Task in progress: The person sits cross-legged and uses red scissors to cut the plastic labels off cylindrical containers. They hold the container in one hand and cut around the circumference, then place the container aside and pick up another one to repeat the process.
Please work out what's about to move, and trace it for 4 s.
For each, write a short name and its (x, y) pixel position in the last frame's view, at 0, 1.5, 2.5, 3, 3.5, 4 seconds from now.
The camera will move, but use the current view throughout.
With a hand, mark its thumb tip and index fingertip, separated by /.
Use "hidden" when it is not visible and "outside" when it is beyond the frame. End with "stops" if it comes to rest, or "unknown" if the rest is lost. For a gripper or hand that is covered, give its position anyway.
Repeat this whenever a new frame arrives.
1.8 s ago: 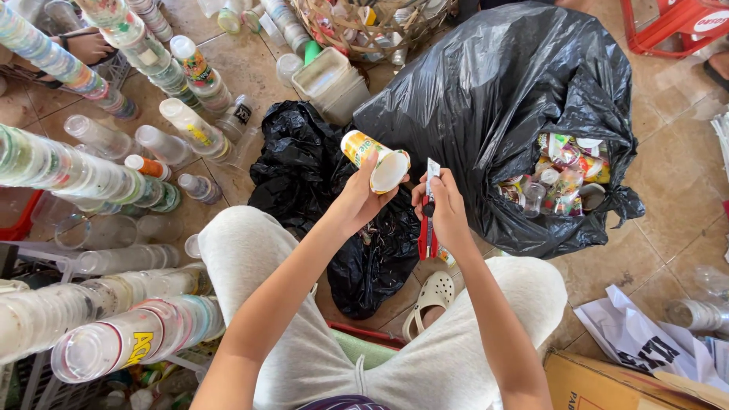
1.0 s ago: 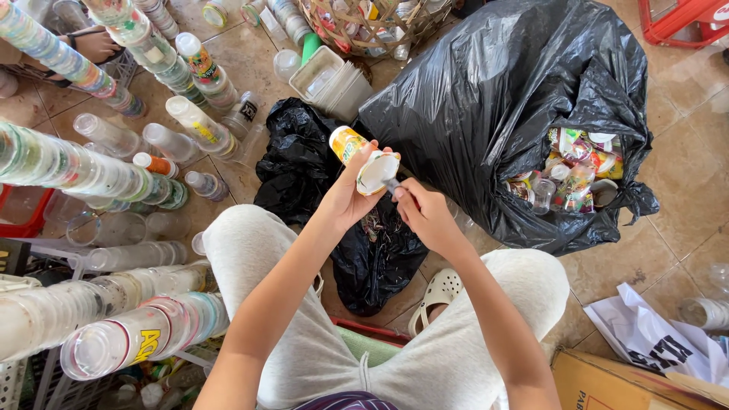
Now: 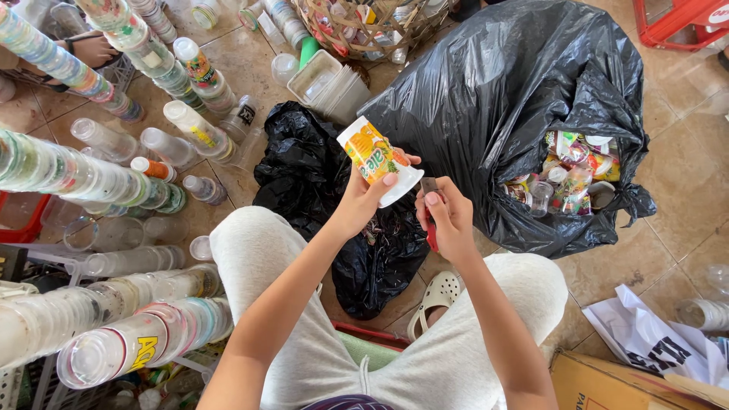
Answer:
red utility knife: (432, 216) (425, 221) (423, 246) (402, 245) (401, 213) (420, 219)
orange Ale-ale plastic cup: (377, 159) (377, 175) (396, 171) (360, 185) (358, 181) (377, 185)
left hand: (394, 175)/(386, 143) (397, 183)/(373, 147) (414, 182)/(394, 150) (375, 186)/(359, 167) (369, 181)/(351, 154) (390, 186)/(379, 169)
right hand: (431, 190)/(420, 196) (424, 205)/(424, 237) (424, 212)/(418, 233) (411, 205)/(400, 223) (399, 205)/(397, 229) (405, 213)/(406, 222)

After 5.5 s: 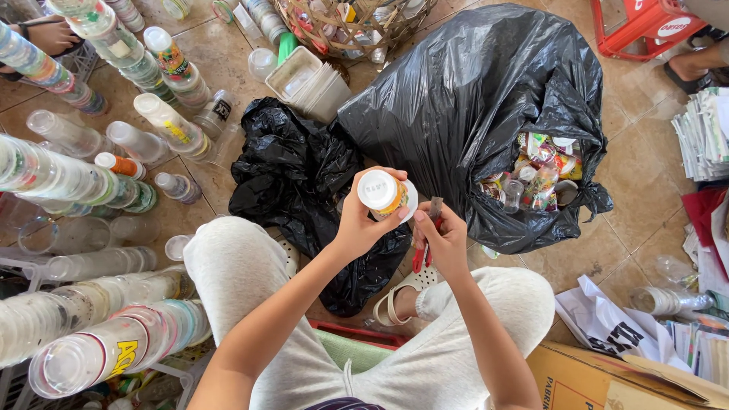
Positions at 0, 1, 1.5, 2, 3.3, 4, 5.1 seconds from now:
red utility knife: (427, 236) (430, 235) (430, 236) (429, 238) (431, 216) (439, 212) hidden
orange Ale-ale plastic cup: (386, 195) (391, 205) (392, 199) (387, 195) (380, 187) (393, 193) (361, 217)
left hand: (409, 209)/(390, 175) (409, 216)/(398, 181) (410, 214)/(397, 179) (405, 208)/(388, 174) (415, 224)/(398, 178) (426, 237)/(410, 190) (393, 244)/(367, 215)
right hand: (419, 213)/(418, 212) (414, 214)/(414, 211) (415, 216)/(412, 217) (413, 216)/(411, 212) (426, 220)/(432, 181) (445, 221)/(447, 177) (401, 238)/(396, 212)

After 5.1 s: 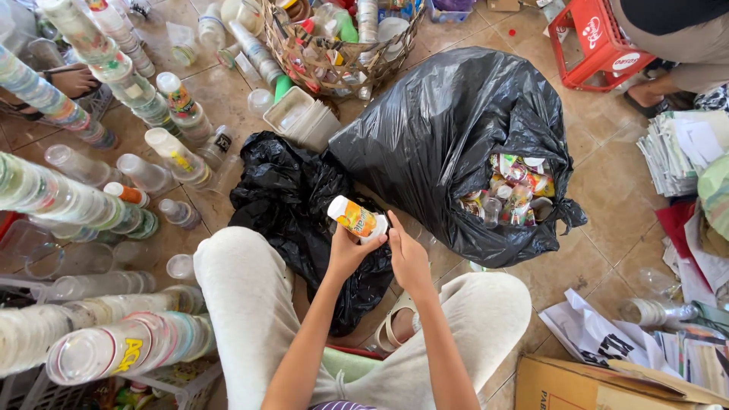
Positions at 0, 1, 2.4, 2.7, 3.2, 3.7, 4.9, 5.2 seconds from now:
orange Ale-ale plastic cup: (357, 219) (370, 238) (358, 232) (355, 234) (354, 234) (297, 239) (235, 255) (232, 253)
left hand: (387, 241)/(363, 217) (390, 266)/(368, 233) (380, 253)/(360, 224) (375, 252)/(351, 229) (374, 252)/(352, 229) (319, 254)/(279, 229) (258, 257)/(221, 248) (254, 259)/(202, 242)
right hand: (393, 232)/(388, 210) (400, 247)/(393, 242) (398, 238)/(384, 241) (379, 244)/(371, 244) (382, 240)/(369, 246) (389, 232)/(375, 235) (381, 240)/(370, 246) (381, 240)/(370, 246)

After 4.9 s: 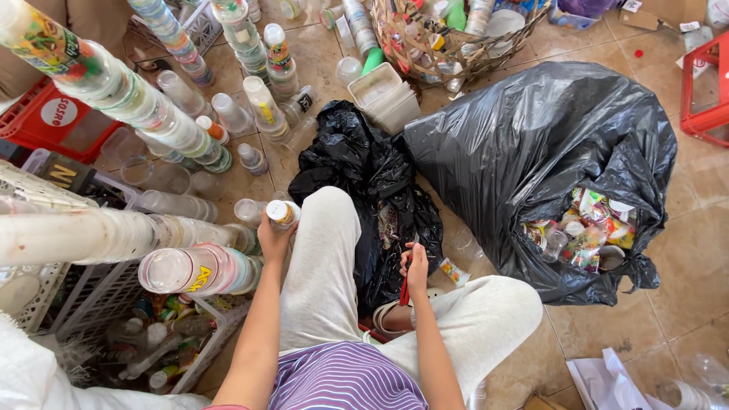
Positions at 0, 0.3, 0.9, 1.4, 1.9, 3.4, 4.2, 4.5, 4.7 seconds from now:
red utility knife: (407, 279) (407, 278) (409, 273) (419, 275) (434, 253) (396, 229) stops
crumpled orange and white plastic cup: (453, 272) (453, 272) (453, 272) (453, 272) hidden (426, 250) (421, 256) stops
left hand: (303, 222)/(273, 204) (299, 223)/(260, 194) (396, 282)/(391, 265) (418, 280)/(414, 290) (434, 259)/(431, 261) (416, 244)/(402, 238) stops
right hand: (419, 243)/(407, 245) (419, 243)/(407, 245) (416, 251)/(418, 246) (424, 265)/(429, 252) (469, 250)/(463, 251) (440, 272)/(437, 255) (432, 276)/(447, 253) (427, 279)/(443, 258) (425, 280)/(443, 259)

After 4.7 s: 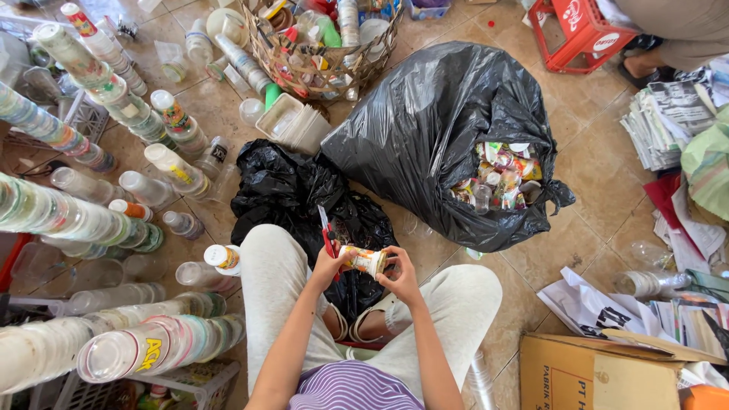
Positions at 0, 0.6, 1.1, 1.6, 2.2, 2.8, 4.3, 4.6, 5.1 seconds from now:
red utility knife: (328, 238) (334, 245) (335, 238) (318, 236) (347, 240) (416, 217) (393, 252) (397, 249) (398, 260)
crumpled orange and white plastic cup: (362, 260) (368, 257) (364, 262) (347, 245) (358, 275) (365, 260) (358, 216) stops
green and yellow plastic cup: hidden hidden hidden (408, 243) (414, 277) stops
left hand: (355, 249)/(338, 249) (344, 245)/(332, 240) (363, 255)/(342, 251) (332, 231)/(335, 239) (350, 244)/(357, 259) (353, 232)/(363, 240) (343, 185)/(342, 192) (345, 190)/(344, 199) (340, 193)/(348, 196)
right hand: (374, 275)/(384, 250) (376, 277)/(392, 255) (374, 278)/(387, 255) (412, 258)/(427, 247) (373, 242)/(356, 248) (421, 208)/(413, 206) (379, 253)/(397, 251) (382, 249)/(403, 240) (395, 257)/(390, 248)

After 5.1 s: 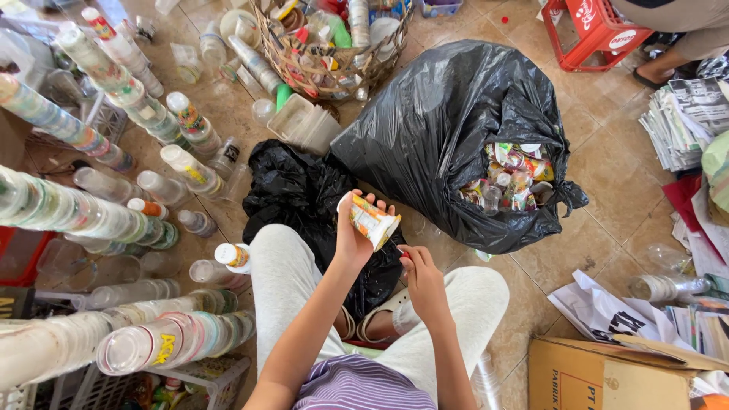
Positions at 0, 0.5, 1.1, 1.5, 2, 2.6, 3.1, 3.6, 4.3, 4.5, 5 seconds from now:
red utility knife: (404, 260) (396, 257) (388, 257) (378, 257) (372, 258) (376, 258) (381, 258) (385, 259) (386, 264) (385, 264) (387, 274)
crumpled orange and white plastic cup: (369, 220) (368, 221) (365, 220) (352, 222) (351, 225) (351, 225) (356, 223) (359, 220) stops
left hand: (348, 193)/(356, 197) (352, 195)/(358, 194) (346, 195)/(353, 193) (325, 197)/(335, 195) (324, 199)/(332, 197) (331, 202)/(338, 200) (339, 200)/(344, 197) (339, 198)/(345, 195) (342, 201)/(350, 198) (343, 201)/(348, 198) (347, 208)/(346, 201)
right hand: (402, 257)/(397, 248) (399, 255)/(399, 269) (391, 253)/(385, 268) (382, 254)/(374, 267) (377, 253)/(369, 265) (377, 256)/(374, 261) (382, 255)/(376, 263) (387, 256)/(381, 262) (388, 255)/(380, 267) (386, 255)/(375, 267) (388, 262)/(377, 272)

